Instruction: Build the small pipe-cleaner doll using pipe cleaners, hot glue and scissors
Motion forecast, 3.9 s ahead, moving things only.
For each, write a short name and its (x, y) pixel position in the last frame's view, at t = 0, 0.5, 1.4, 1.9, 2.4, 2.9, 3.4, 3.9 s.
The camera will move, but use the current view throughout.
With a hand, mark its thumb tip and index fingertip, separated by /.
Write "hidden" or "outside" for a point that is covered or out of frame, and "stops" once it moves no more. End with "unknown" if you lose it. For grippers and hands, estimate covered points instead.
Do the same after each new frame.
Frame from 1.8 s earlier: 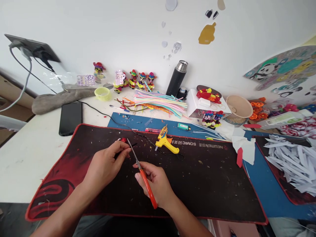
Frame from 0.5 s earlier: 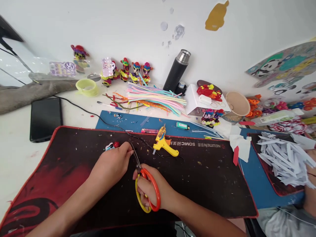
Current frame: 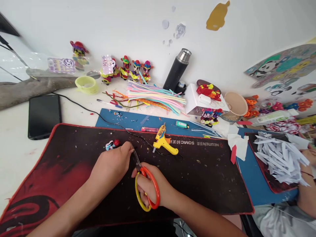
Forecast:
red and yellow scissors: (141, 171) (141, 175) (155, 173) (153, 174) (151, 176) (149, 181) (146, 179) (146, 180)
short black pipe cleaner piece: hidden hidden hidden (133, 148) (132, 142) (131, 140) (134, 147) (133, 148)
left hand: (128, 150)/(128, 153) (102, 145)/(106, 143) (134, 149)/(134, 148) (131, 149)/(132, 146) (128, 142)/(127, 145) (126, 142)/(124, 145) (131, 149)/(129, 152) (131, 151)/(129, 155)
right hand: (135, 183)/(132, 176) (133, 181)/(130, 178) (151, 176)/(144, 171) (149, 179)/(140, 173) (147, 182)/(138, 176) (161, 195)/(132, 178) (141, 189)/(132, 180) (139, 191)/(133, 184)

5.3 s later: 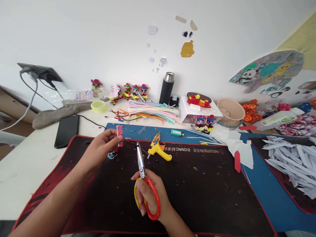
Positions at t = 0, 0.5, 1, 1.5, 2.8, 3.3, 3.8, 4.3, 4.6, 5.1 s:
red and yellow scissors: (143, 176) (136, 173) (131, 169) (133, 170) (132, 171) stops
pink lighter: (119, 135) (111, 153) (96, 151) (113, 149) (118, 144) stops
short black pipe cleaner piece: (138, 143) (129, 142) (124, 139) stops
left hand: (125, 136)/(120, 138) (112, 153)/(116, 153) (98, 142)/(109, 155) (114, 140)/(115, 155) (120, 138)/(119, 152) (120, 138)/(119, 153) (120, 138)/(119, 153) stops
right hand: (136, 180)/(132, 181) (128, 173)/(127, 177) (122, 167)/(123, 169) (124, 172)/(124, 172) (122, 174)/(122, 173) stops

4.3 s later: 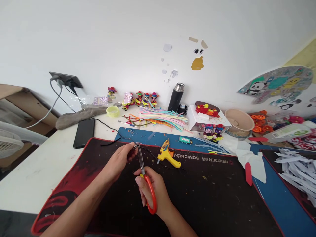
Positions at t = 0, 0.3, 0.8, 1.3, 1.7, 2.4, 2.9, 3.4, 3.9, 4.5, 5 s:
red and yellow scissors: (144, 174) (143, 174) (143, 174) (143, 174) (144, 175) (144, 174) (144, 174) (143, 174) (143, 173) (142, 167) (141, 160)
pink lighter: (134, 147) (134, 148) (133, 147) (130, 144) (119, 146) (111, 148) (111, 148) (110, 148) (111, 148) (107, 153) (113, 139)
short black pipe cleaner piece: (138, 145) (138, 144) (137, 144) (138, 143) (138, 143) (138, 144) (138, 144) (138, 144) (138, 143) (136, 141) (134, 136)
left hand: (135, 142)/(133, 156) (135, 141)/(133, 156) (135, 141)/(134, 154) (132, 138)/(134, 150) (121, 140)/(125, 149) (121, 148)/(121, 153) (120, 149)/(121, 153) (119, 149)/(118, 153) (120, 149)/(120, 153) (116, 150)/(115, 154) (118, 141)/(118, 141)
right hand: (135, 177)/(134, 176) (135, 178)/(133, 177) (135, 177)/(133, 177) (134, 178)/(134, 177) (135, 177)/(134, 177) (135, 177)/(135, 176) (135, 177)/(135, 176) (135, 177)/(135, 176) (135, 176)/(134, 176) (135, 168)/(134, 170) (134, 161)/(134, 164)

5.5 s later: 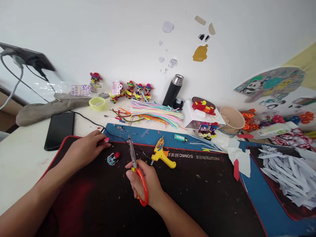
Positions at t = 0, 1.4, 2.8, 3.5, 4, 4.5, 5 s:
red and yellow scissors: (135, 168) (136, 158) (140, 158) (139, 158) (142, 157) (140, 161) (137, 162)
pink lighter: (107, 140) (111, 123) (124, 130) (122, 129) (120, 128) (124, 131) (117, 129)
short black pipe cleaner piece: (129, 139) (125, 131) (131, 131) (127, 132) (136, 131) (131, 132) (127, 132)
left hand: (109, 142)/(105, 143) (117, 124)/(115, 126) (133, 134)/(128, 135) (128, 134)/(123, 136) (130, 132)/(126, 132) (136, 137)/(131, 135) (129, 130)/(124, 130)
right hand: (126, 171)/(126, 169) (128, 163)/(128, 163) (130, 162)/(131, 159) (129, 162)/(129, 161) (133, 159)/(134, 161) (128, 165)/(130, 164) (126, 169)/(128, 164)

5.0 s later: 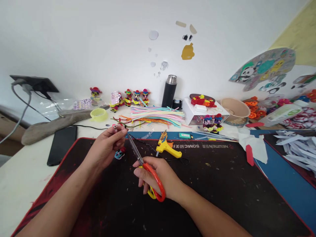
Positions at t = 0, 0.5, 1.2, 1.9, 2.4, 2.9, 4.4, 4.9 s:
red and yellow scissors: (143, 164) (144, 162) (144, 162) (144, 162) (145, 162) (145, 162) (146, 161) (149, 160)
short black pipe cleaner piece: (128, 133) (129, 131) (130, 131) (130, 130) (131, 130) (131, 130) (131, 130) (134, 128)
right hand: (131, 170)/(133, 169) (133, 167)/(133, 168) (133, 168)/(133, 168) (132, 168)/(133, 168) (133, 168)/(134, 168) (135, 166)/(135, 168) (134, 166)/(139, 171) (139, 164)/(142, 164)

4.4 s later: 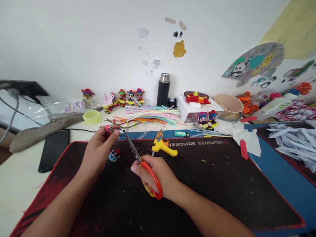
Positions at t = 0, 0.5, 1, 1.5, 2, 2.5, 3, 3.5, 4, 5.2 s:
pink lighter: (109, 130) (114, 132) (113, 138) (114, 139) (116, 139) (116, 139) (115, 139) (115, 138) (104, 133) (110, 129)
short black pipe cleaner piece: (124, 131) (128, 129) (124, 133) (121, 134) (121, 136) (121, 137) (120, 136) (120, 137) (121, 136) (123, 135)
left hand: (122, 131)/(120, 128) (119, 131)/(122, 139) (117, 130)/(113, 150) (119, 132)/(113, 151) (118, 132)/(114, 150) (117, 133)/(114, 150) (117, 133)/(114, 150) (117, 132)/(114, 149) (105, 126)/(109, 140) (112, 131)/(112, 132)
right hand: (128, 168)/(134, 172) (134, 165)/(138, 165) (132, 169)/(136, 167) (131, 172)/(134, 168) (130, 173)/(134, 168) stops

